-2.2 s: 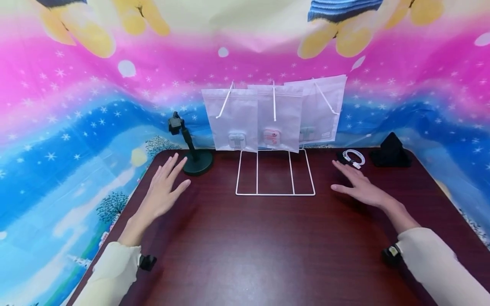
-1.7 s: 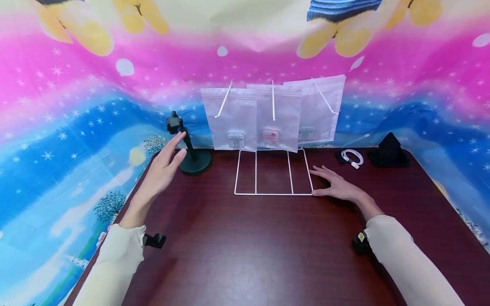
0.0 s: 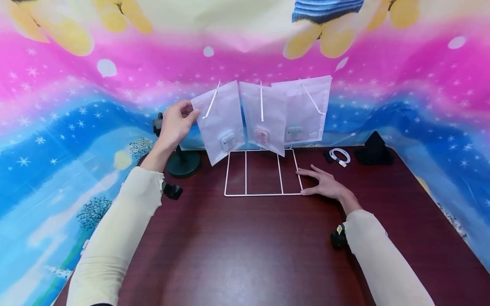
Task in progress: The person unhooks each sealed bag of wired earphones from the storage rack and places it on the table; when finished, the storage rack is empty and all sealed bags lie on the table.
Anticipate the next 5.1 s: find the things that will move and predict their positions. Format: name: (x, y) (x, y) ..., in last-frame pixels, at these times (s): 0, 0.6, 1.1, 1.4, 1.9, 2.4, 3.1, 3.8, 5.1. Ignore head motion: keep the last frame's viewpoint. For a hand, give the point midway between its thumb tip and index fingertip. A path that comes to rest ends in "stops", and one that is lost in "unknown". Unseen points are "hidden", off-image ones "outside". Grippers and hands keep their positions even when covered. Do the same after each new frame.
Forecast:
white sealed bag of light blue earphones: (220, 122) (216, 137) (212, 151) (211, 157) (208, 156) (204, 174) (189, 193) (198, 208) (209, 217)
left hand: (195, 108) (192, 126) (187, 132) (181, 134) (174, 133) (167, 147) (158, 156) (172, 173) (169, 171)

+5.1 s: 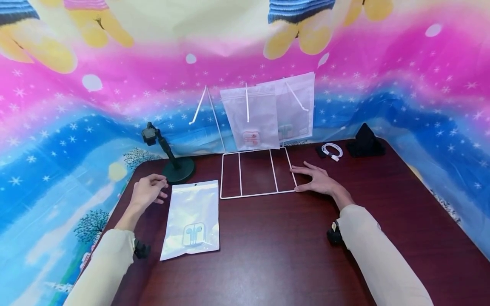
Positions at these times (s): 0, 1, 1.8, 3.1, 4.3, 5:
white sealed bag of pink earphones: (250, 119) (250, 119) (250, 119) (249, 151) (204, 175) (128, 196)
left hand: (162, 178) (207, 132) (223, 113) (222, 135) (170, 164) (85, 185)

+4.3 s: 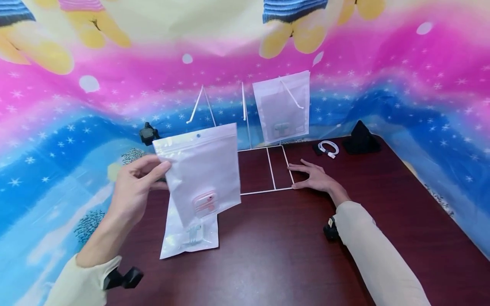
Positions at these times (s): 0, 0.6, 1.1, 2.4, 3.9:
white sealed bag of pink earphones: (201, 173) (127, 195) (106, 217) (130, 226) (132, 230)
left hand: (168, 162) (84, 185) (65, 200) (101, 203) (189, 171)

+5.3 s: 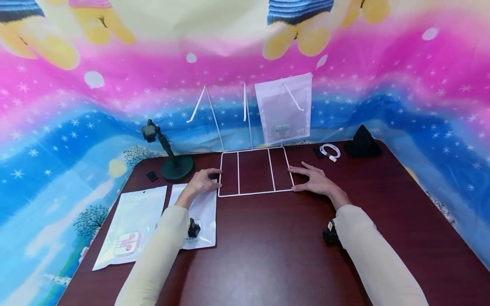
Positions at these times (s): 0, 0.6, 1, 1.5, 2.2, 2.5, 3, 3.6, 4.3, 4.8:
white sealed bag of mint green earphones: (285, 110) (285, 110) (285, 110) (284, 113) (289, 122) (292, 128) (300, 139) (304, 148) (323, 177) (330, 187)
right hand: (286, 177) (306, 129) (307, 98) (304, 90) (308, 95) (314, 101) (324, 106) (333, 115) (342, 144) (344, 154)

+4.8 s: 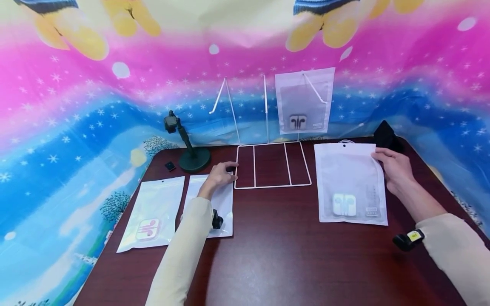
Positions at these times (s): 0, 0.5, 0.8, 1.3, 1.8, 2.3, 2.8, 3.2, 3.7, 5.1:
white sealed bag of mint green earphones: (351, 184) (349, 189) (348, 192) stops
white sealed bag of black earphones: (305, 101) (305, 101) (305, 101) (305, 101) (305, 101) (305, 101) (305, 101) (302, 102) (309, 107) (321, 131)
right hand: (365, 150) (363, 158) (362, 162) (358, 164) (359, 152) (352, 116) (333, 91) (326, 90) (325, 88) (344, 100)

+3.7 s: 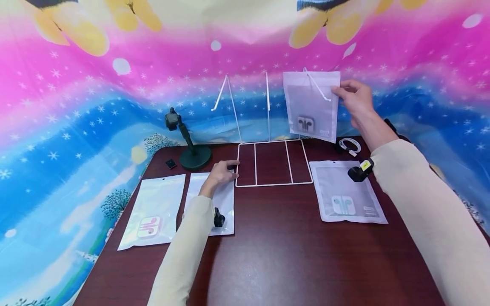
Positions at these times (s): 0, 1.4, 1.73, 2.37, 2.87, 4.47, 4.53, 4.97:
white sealed bag of black earphones: (312, 105) (324, 129) (329, 132) (335, 138) (370, 149) hidden hidden (413, 191)
right hand: (328, 86) (347, 98) (353, 101) (364, 105) (398, 119) unknown

